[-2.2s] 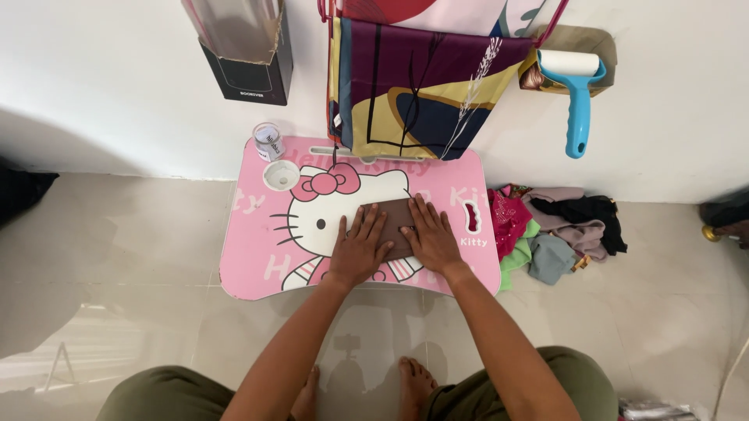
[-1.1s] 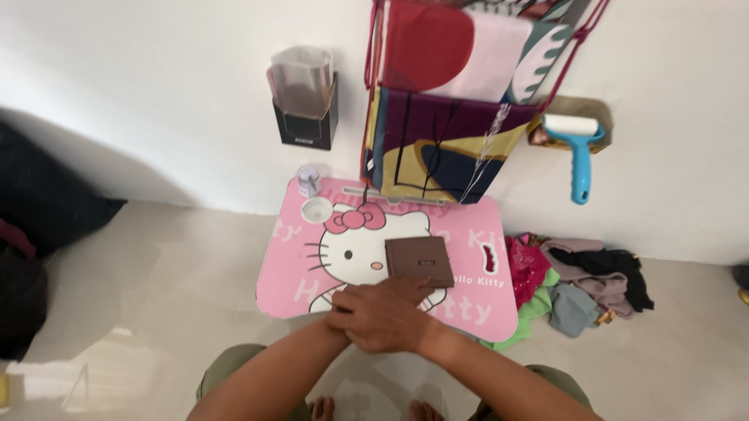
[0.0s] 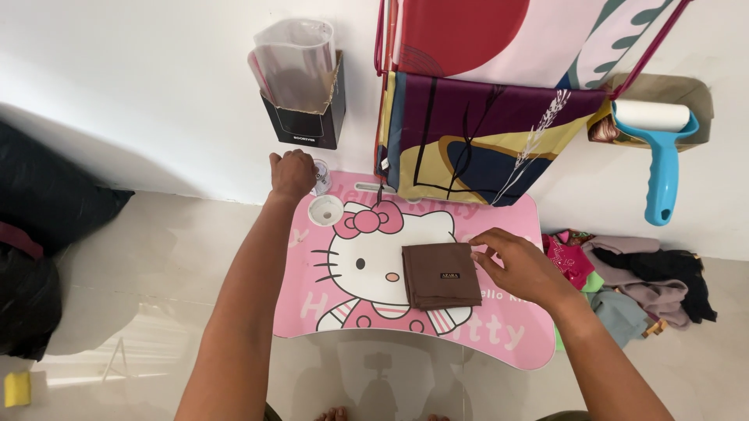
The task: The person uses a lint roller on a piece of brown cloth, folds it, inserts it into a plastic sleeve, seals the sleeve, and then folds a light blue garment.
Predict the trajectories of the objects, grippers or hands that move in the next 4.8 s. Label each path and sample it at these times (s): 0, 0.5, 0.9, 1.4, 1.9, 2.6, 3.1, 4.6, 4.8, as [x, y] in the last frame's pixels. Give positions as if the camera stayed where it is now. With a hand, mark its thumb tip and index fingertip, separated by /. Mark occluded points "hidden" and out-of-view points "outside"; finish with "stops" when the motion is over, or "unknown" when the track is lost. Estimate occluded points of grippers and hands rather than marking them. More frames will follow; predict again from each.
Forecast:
folded brown cloth: [441, 275] [441, 275] [441, 275] [445, 275] [427, 267] [426, 273] [417, 271] stops
white hijabku label card: hidden [355, 182] [439, 245] [462, 248] [439, 277] [417, 248] stops
left hand: [313, 167]/[309, 168] [340, 182]/[342, 177] [426, 240]/[424, 235] [418, 305]/[427, 298] [389, 261]/[398, 248] [424, 341]/[435, 296] [390, 324]/[402, 292] [402, 270]/[391, 255] [400, 272]/[392, 256]
right hand: [479, 258]/[472, 249] [473, 248]/[470, 228] [453, 249]/[452, 239] [480, 250]/[480, 242] [453, 272]/[451, 267] [428, 242]/[424, 234] [443, 256]/[439, 237] [438, 258]/[434, 238] [429, 256]/[425, 236]

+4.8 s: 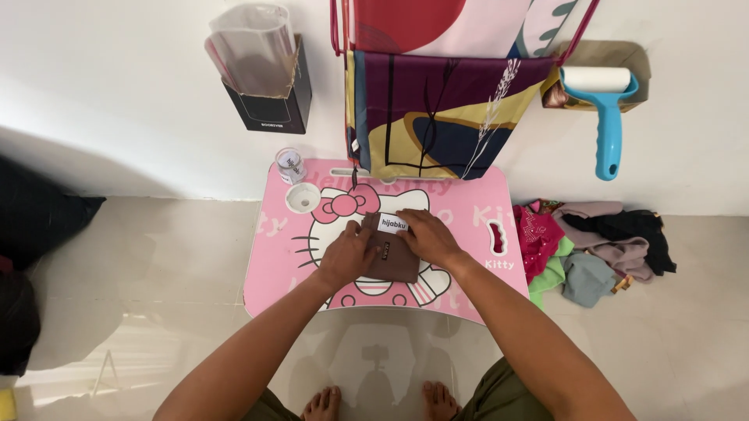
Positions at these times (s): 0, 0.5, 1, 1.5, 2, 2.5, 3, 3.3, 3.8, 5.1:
folded brown cloth: [390, 248] [389, 250] [387, 253] [384, 255] [388, 240] [391, 229] [396, 227] [388, 225] [383, 227] [404, 196]
left hand: [375, 250]/[367, 236] [368, 249]/[355, 226] [388, 253]/[362, 219] [388, 250]/[377, 232] [385, 232]/[381, 215] [385, 224]/[380, 204] [382, 227]/[383, 209] [368, 227]/[374, 209] [367, 226]/[373, 212] [403, 206]/[395, 194]
right hand: [401, 232]/[396, 214] [397, 235]/[396, 214] [396, 240]/[399, 227] [396, 242]/[399, 230] [389, 230]/[406, 201] [401, 228]/[400, 213] [406, 227]/[406, 208] [409, 229]/[401, 214] [408, 232]/[403, 211] [426, 184]/[435, 178]

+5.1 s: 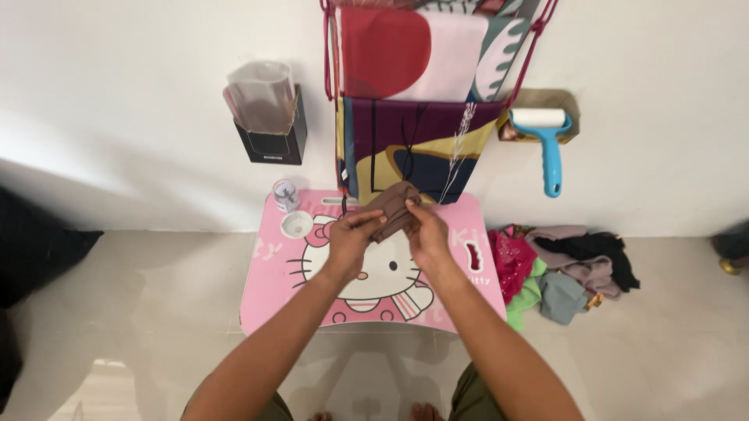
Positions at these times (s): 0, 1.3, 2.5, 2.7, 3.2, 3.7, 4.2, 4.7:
folded brown cloth: [390, 212] [425, 213] [451, 220] [451, 217] [449, 222] [451, 225] [407, 253] [389, 258]
clear plastic sleeve: hidden hidden [362, 271] [360, 266] [333, 261] [285, 243] [319, 212] [338, 215]
left hand: [389, 220]/[382, 210] [281, 86]/[276, 88] [371, 279]/[362, 269] [353, 279]/[359, 261] [337, 286]/[297, 245] [248, 270]/[245, 268] [321, 201]/[309, 196] [330, 214]/[333, 207]
right hand: [409, 201]/[417, 197] [431, 192]/[434, 191] [453, 196]/[461, 197] [453, 193]/[460, 195] [447, 198]/[455, 200] [448, 200]/[456, 201] [396, 225]/[394, 218] [381, 235]/[384, 234]

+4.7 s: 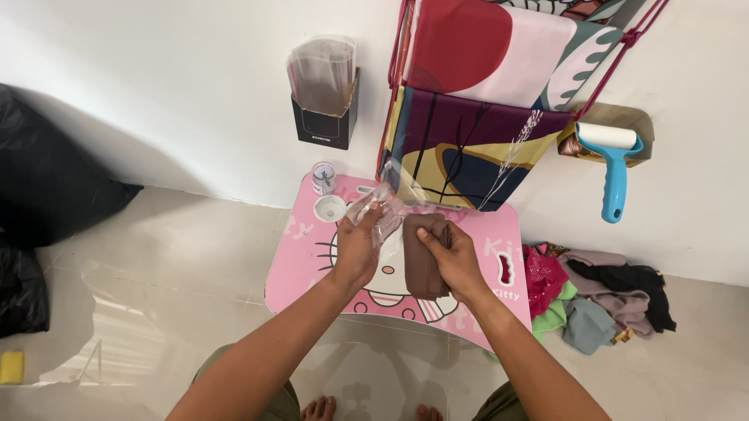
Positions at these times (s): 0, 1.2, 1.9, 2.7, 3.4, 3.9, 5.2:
folded brown cloth: [426, 255] [417, 237] [421, 234] [408, 205] [408, 214] [403, 205] [397, 214]
clear plastic sleeve: [384, 206] [391, 200] [396, 198] [405, 200] [404, 204] [422, 226] [417, 237]
left hand: [377, 203]/[379, 197] [411, 211]/[404, 202] [412, 200]/[418, 204] [442, 221]/[438, 224] [425, 211]/[416, 208] [411, 214]/[410, 214] [363, 183]/[386, 194]
right hand: [421, 231]/[423, 231] [411, 250]/[422, 210] [423, 240]/[432, 212] [433, 235]/[429, 207] [424, 239]/[439, 201] [443, 233]/[435, 208] [411, 264]/[404, 214]

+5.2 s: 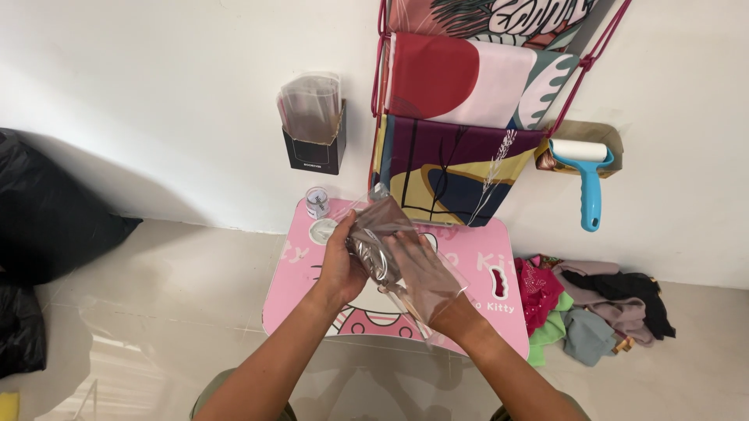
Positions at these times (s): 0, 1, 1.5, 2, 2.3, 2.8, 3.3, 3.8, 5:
folded brown cloth: [383, 236] [394, 244] [399, 247] [386, 240] stops
white hijabku label card: hidden [378, 243] [384, 243] [377, 238] [378, 234] [378, 232] [380, 228] [380, 228] [391, 233]
left hand: [348, 208]/[372, 217] [365, 210]/[387, 223] [363, 218]/[391, 233] [355, 218]/[378, 223] [354, 219]/[374, 222] [355, 222]/[375, 223] [355, 224]/[375, 225] [357, 230]/[375, 232] [365, 228]/[380, 224]
right hand: [398, 285]/[388, 236] [398, 289]/[378, 264] [402, 285]/[372, 266] [411, 283]/[377, 259] [410, 268]/[387, 240] [403, 270]/[374, 243] [408, 269]/[384, 244] [395, 288]/[389, 242] [411, 279]/[391, 243]

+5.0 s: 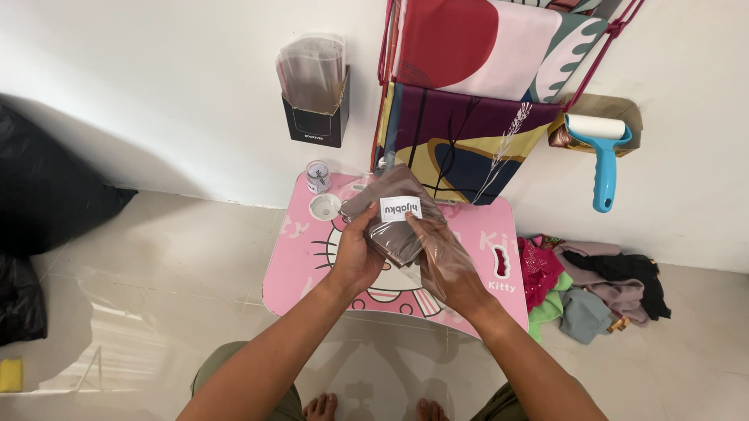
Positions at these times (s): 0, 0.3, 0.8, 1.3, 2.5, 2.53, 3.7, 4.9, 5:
folded brown cloth: [393, 214] [395, 215] [393, 216] [393, 215] [390, 209] [390, 209] [377, 191] [397, 206] [397, 206]
white hijabku label card: [400, 209] [400, 210] [394, 212] [395, 208] [392, 202] [393, 202] [374, 185] [395, 205] [394, 205]
clear plastic sleeve: [411, 233] [413, 234] [410, 230] [409, 230] [411, 224] [411, 225] [399, 209] [414, 234] [414, 234]
left hand: [372, 204]/[388, 200] [374, 206]/[388, 201] [372, 212]/[380, 208] [373, 208]/[382, 202] [394, 217]/[400, 208] [396, 218]/[400, 208] [365, 201]/[380, 195] [381, 202]/[402, 215] [390, 216]/[395, 221]
right hand: [420, 258]/[401, 220] [418, 250]/[402, 219] [432, 254]/[404, 227] [420, 249]/[407, 213] [421, 246]/[405, 224] [422, 245]/[405, 223] [435, 242]/[429, 236] [427, 280]/[390, 256] [429, 279]/[395, 250]

